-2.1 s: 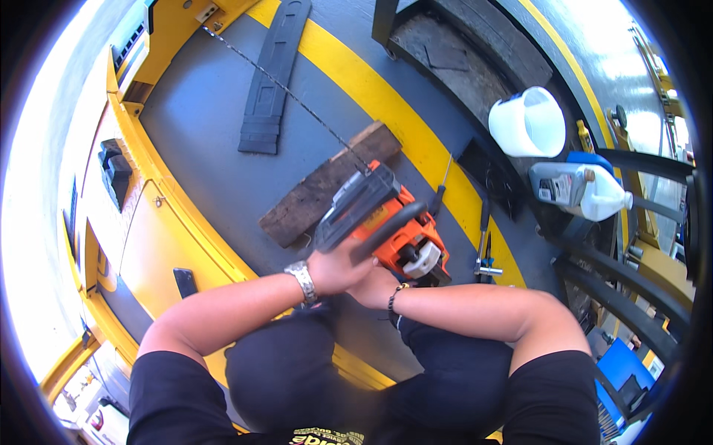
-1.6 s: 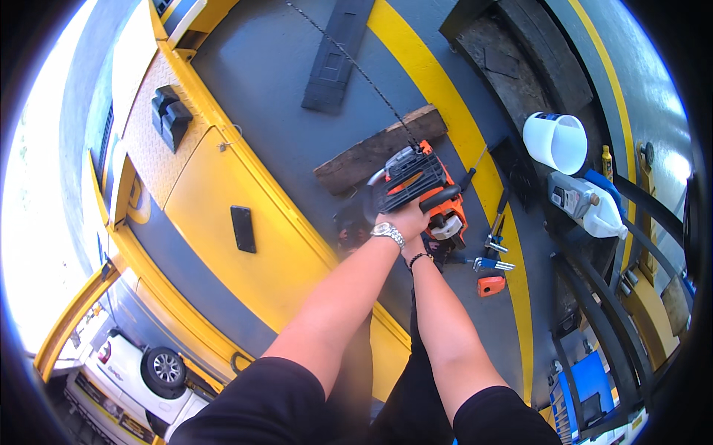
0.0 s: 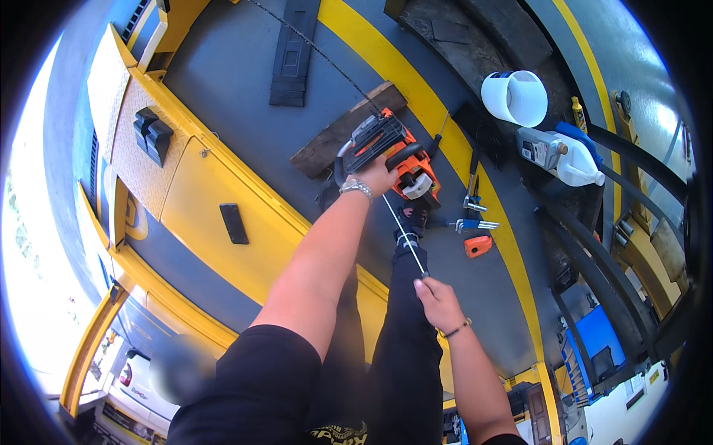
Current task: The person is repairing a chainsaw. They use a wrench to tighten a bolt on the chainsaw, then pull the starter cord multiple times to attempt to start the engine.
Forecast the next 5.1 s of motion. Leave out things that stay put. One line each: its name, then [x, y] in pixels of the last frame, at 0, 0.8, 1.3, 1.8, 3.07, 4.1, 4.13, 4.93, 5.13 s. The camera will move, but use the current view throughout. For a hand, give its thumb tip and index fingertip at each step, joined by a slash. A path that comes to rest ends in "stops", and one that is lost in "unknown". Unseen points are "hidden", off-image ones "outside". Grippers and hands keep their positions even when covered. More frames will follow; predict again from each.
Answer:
black starter cord handle: [427, 280] outside [400, 240] [387, 196] hidden outside outside outside outside
left hand: [395, 172]/[384, 164] [370, 200]/[360, 187] [391, 172]/[380, 166] [389, 173]/[379, 168] [387, 181]/[379, 174] [386, 182]/[375, 171] [389, 179]/[378, 167] [393, 171]/[378, 170] [393, 171]/[378, 170]
right hand: [416, 282]/[422, 294] outside [390, 243]/[392, 248] [404, 190]/[409, 189] [373, 206]/[385, 197] outside outside [369, 194]/[367, 197] [367, 192]/[366, 191]

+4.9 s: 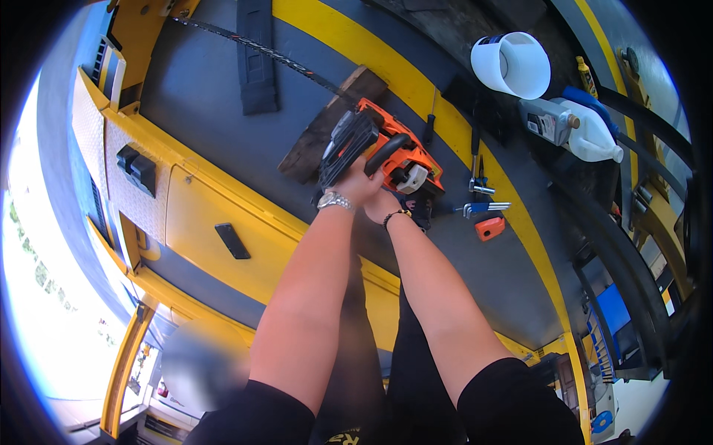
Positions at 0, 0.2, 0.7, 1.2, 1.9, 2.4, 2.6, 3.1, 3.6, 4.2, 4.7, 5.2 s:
black starter cord handle: outside outside outside [384, 205] [380, 193] stops
black-handled screwdriver: [430, 119] [430, 119] [430, 119] [430, 119] [430, 119] [430, 119] [430, 119] [430, 119] [430, 119] [430, 119] [452, 152] [385, 216]
long metal hex key: hidden hidden hidden hidden hidden [342, 341] [342, 341] [345, 237] [348, 170] [374, 200] stops
left hand: [380, 169]/[365, 169] [381, 169]/[366, 169] [379, 162]/[368, 157] [386, 163]/[374, 163] [380, 161]/[365, 147] [307, 267]/[292, 230] [314, 260]/[299, 227] [331, 167]/[324, 163] [341, 166]/[341, 161] [376, 233]/[375, 217] [386, 221]/[386, 205] [374, 227]/[377, 212]
right hand: [361, 194]/[362, 195] [359, 190]/[360, 188] outside [377, 213]/[383, 205] [451, 370]/[423, 363] outside outside/[365, 440] [434, 381]/[447, 373] [470, 360]/[469, 352] [458, 169]/[461, 165] [442, 160]/[445, 150] [415, 194]/[433, 179]

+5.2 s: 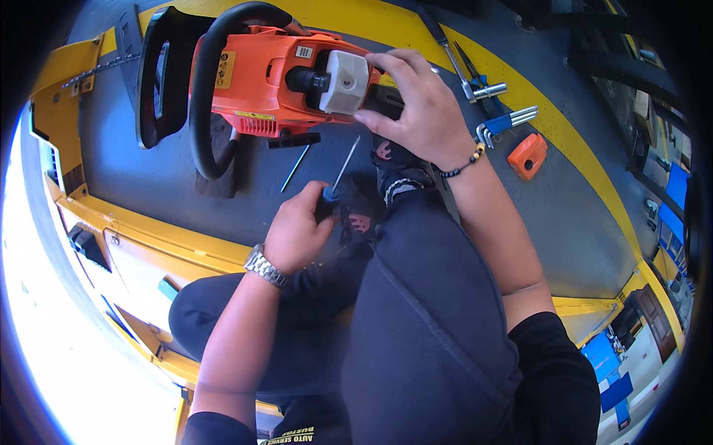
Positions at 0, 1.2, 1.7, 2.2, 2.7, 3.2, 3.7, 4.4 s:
black-handled screwdriver: [335, 186] [310, 178] [313, 179] [306, 184] [307, 180] [306, 172] [307, 172] [300, 170]
white air filter: [344, 82] [429, 78] stops
left hand: [334, 215]/[328, 189] [312, 202]/[300, 191] [314, 203]/[301, 191] [308, 208]/[294, 195] [304, 206]/[298, 189] [304, 199]/[299, 176] [309, 202]/[301, 173] [310, 194]/[294, 170]
right hand: [360, 116]/[373, 73] [420, 82]/[436, 75] [380, 115]/[393, 89] [373, 119]/[385, 95] stops

